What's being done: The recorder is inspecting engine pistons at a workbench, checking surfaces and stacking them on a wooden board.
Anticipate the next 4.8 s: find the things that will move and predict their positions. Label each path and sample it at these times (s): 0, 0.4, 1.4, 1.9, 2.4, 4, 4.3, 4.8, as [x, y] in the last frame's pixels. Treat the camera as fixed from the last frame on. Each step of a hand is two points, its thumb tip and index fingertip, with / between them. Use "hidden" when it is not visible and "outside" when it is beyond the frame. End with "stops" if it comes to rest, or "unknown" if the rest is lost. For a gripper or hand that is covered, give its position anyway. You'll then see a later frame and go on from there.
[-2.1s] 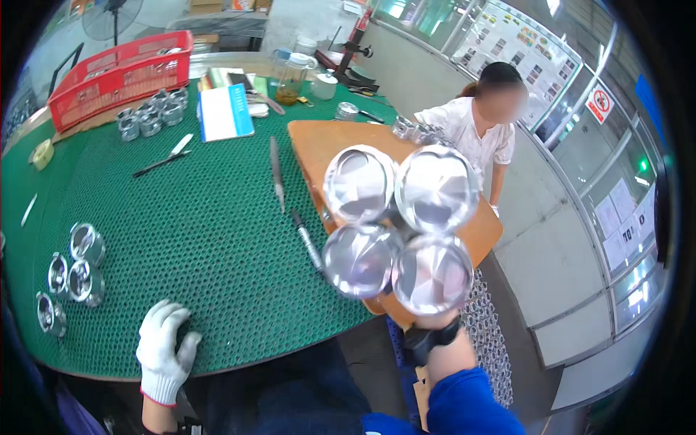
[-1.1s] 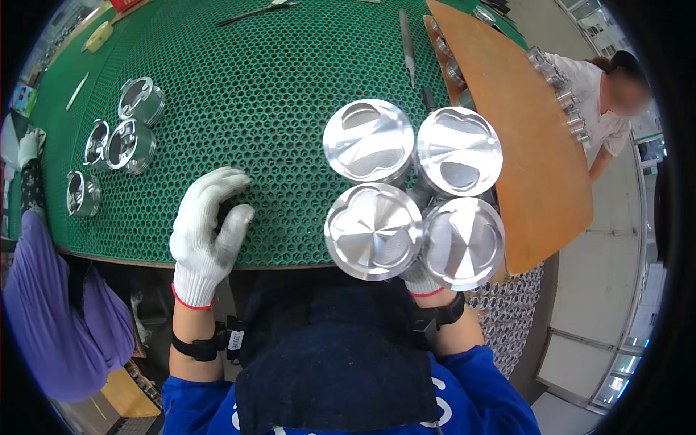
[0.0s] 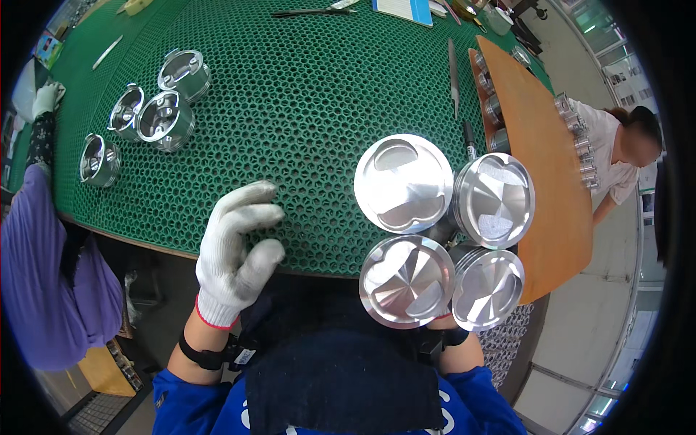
silver piston: [407, 281] [400, 286] [373, 193] [297, 293] [286, 289] [306, 286] [148, 192] [135, 166]
silver piston: [487, 289] [479, 294] [332, 150] [332, 150] [332, 150] [332, 150] [332, 150] [362, 229]
silver piston: [403, 183] [398, 187] [403, 142] stops
silver piston: [495, 201] [491, 203] [361, 101] stops
slim metal deburring tool: hidden hidden hidden hidden [348, 286] hidden [382, 200] [426, 234]
left hand: [285, 249]/[275, 214] [306, 267]/[283, 197] [240, 283]/[237, 225] [208, 272]/[316, 214] [227, 242]/[322, 217] [243, 262]/[299, 223] [114, 191]/[132, 163] [232, 273]/[243, 182]
right hand: [481, 248]/[449, 203] [471, 236]/[437, 193] [388, 230]/[382, 196] [436, 278]/[426, 227] [372, 295]/[356, 281] [380, 307]/[360, 294] [369, 209]/[361, 168] [418, 234]/[389, 238]

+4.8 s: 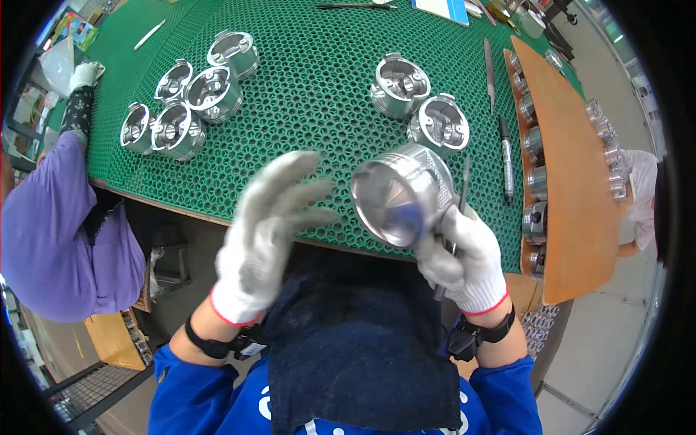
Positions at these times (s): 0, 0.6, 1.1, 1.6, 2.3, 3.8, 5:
silver piston: [400, 196] [328, 238] [355, 249] [328, 239] [344, 261] [143, 154] [143, 154]
silver piston: [439, 125] [439, 125] [439, 125] [439, 125] [439, 125] [316, 227] [307, 246]
slim metal deburring tool: [460, 212] [386, 258] [396, 259] [406, 260] [381, 290] hidden [431, 257]
left hand: [271, 226]/[287, 151] [265, 194]/[340, 177] [288, 229]/[334, 179] [257, 194]/[346, 184] [280, 222]/[336, 185] [287, 203]/[362, 184] [248, 189]/[316, 178]
right hand: [453, 211]/[425, 214] [413, 271]/[397, 248] [411, 295]/[391, 274] [427, 276]/[415, 252] [404, 306]/[385, 285] [438, 272]/[429, 237] [440, 276]/[428, 246]

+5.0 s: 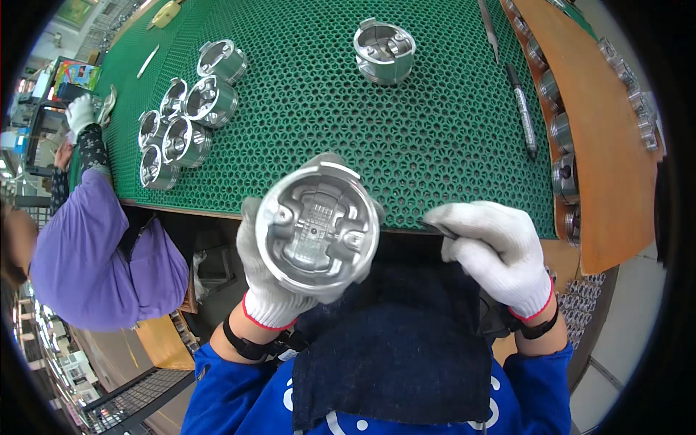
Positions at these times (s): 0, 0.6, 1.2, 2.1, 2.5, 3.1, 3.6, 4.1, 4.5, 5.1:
silver piston: [318, 229] [331, 235] [251, 168] [228, 153] stops
silver piston: [384, 51] [384, 51] [384, 51] [308, 222] [327, 222] [319, 188] [319, 234] [340, 249] [349, 248] [154, 167]
slim metal deburring tool: [440, 229] [436, 202] [432, 180] [408, 253] [392, 293] [400, 266] [406, 246] [417, 268] [391, 294] [435, 110]
left hand: [251, 181]/[320, 162] [243, 194]/[326, 160] [216, 168]/[223, 142] [233, 187]/[317, 136] [244, 196]/[329, 148] [261, 266]/[253, 126] [274, 192]/[354, 155] [263, 195]/[340, 152] [298, 211]/[332, 146] [138, 173]/[141, 152]
right hand: [454, 250]/[435, 218] [435, 247]/[416, 221] [445, 203]/[425, 189] [425, 240]/[414, 193] [426, 289]/[397, 273] [465, 267]/[429, 241] [429, 261]/[413, 236] [442, 280]/[425, 261] [411, 307]/[379, 285] [438, 152]/[432, 137]

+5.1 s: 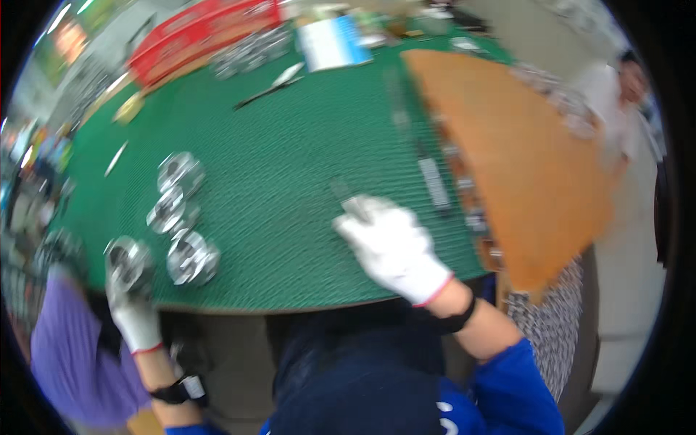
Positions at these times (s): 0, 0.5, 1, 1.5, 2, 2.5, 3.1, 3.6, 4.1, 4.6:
silver piston: [129, 266] [131, 245] stops
brown wooden board: [517, 163] [517, 163] [517, 163] [528, 172] [516, 170] [517, 173] [503, 163] stops
left hand: [117, 271]/[116, 251] [140, 270]/[125, 242] [473, 248]/[453, 231] [496, 234]/[485, 242] [483, 229]/[472, 217] [437, 239]/[430, 223] [357, 284]/[345, 257] [372, 282]/[367, 254] [394, 281]/[387, 252] [339, 303]/[337, 278]
right hand: [359, 236]/[352, 225] [442, 308]/[446, 281] [573, 252]/[580, 248] [590, 236]/[577, 217] [585, 238]/[577, 218] [611, 247]/[611, 239] [585, 125]/[582, 109] [571, 114]/[560, 102] [590, 121]/[589, 111] [543, 248]/[538, 214]

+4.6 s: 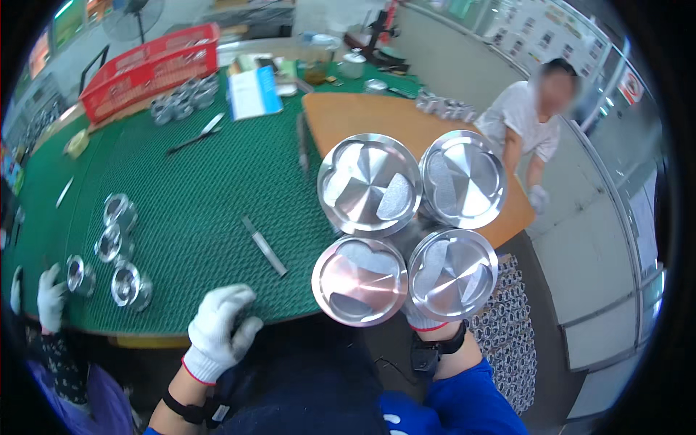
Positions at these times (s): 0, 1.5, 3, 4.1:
silver piston: [360, 279] [207, 268] [193, 331] [211, 326]
silver piston: [370, 185] hidden [224, 231] [224, 231]
silver piston: [452, 273] [170, 266] stops
silver piston: [462, 179] [185, 227] stops
slim metal deburring tool: [264, 246] hidden [255, 332] hidden
left hand: [255, 320]/[249, 296] [128, 321]/[115, 304] [173, 319]/[212, 297] [182, 342]/[188, 292]
right hand: [435, 253]/[429, 225] [209, 239]/[194, 232] [274, 338]/[248, 320] [291, 326]/[267, 323]

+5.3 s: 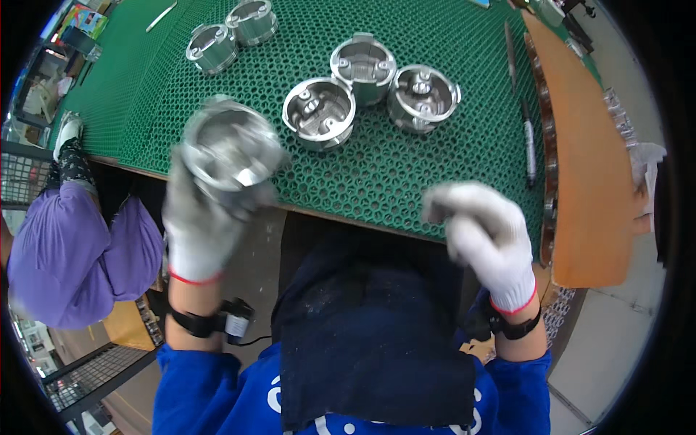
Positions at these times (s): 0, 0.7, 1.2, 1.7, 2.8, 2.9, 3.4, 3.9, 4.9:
silver piston: [232, 150] [166, 95] [166, 95] [166, 95] hidden hidden hidden hidden hidden
silver piston: [422, 98] [355, 196] [318, 221] [345, 240] [331, 247] [325, 242] [161, 104] stops
silver piston: [319, 112] [319, 112] [319, 112] [319, 112] [319, 112] [319, 112] [322, 113] [345, 201] [342, 246]
slim metal deburring tool: hidden hidden [394, 241] [398, 276] [398, 230] [383, 255] [360, 148] [371, 189] [393, 281]
left hand: [200, 149]/[232, 118] [348, 244]/[335, 137] [298, 194]/[372, 158] [285, 217]/[355, 169] [254, 193]/[346, 174] [245, 194]/[333, 168] [139, 125]/[140, 110] [255, 194]/[309, 147] [278, 176]/[358, 168]
right hand: [452, 239]/[439, 203] [424, 272]/[395, 215] [422, 260]/[410, 236] [429, 284]/[410, 262] [422, 258]/[410, 231] [407, 272]/[387, 248] [368, 170]/[357, 114] [380, 254]/[357, 224] [430, 293]/[413, 274]

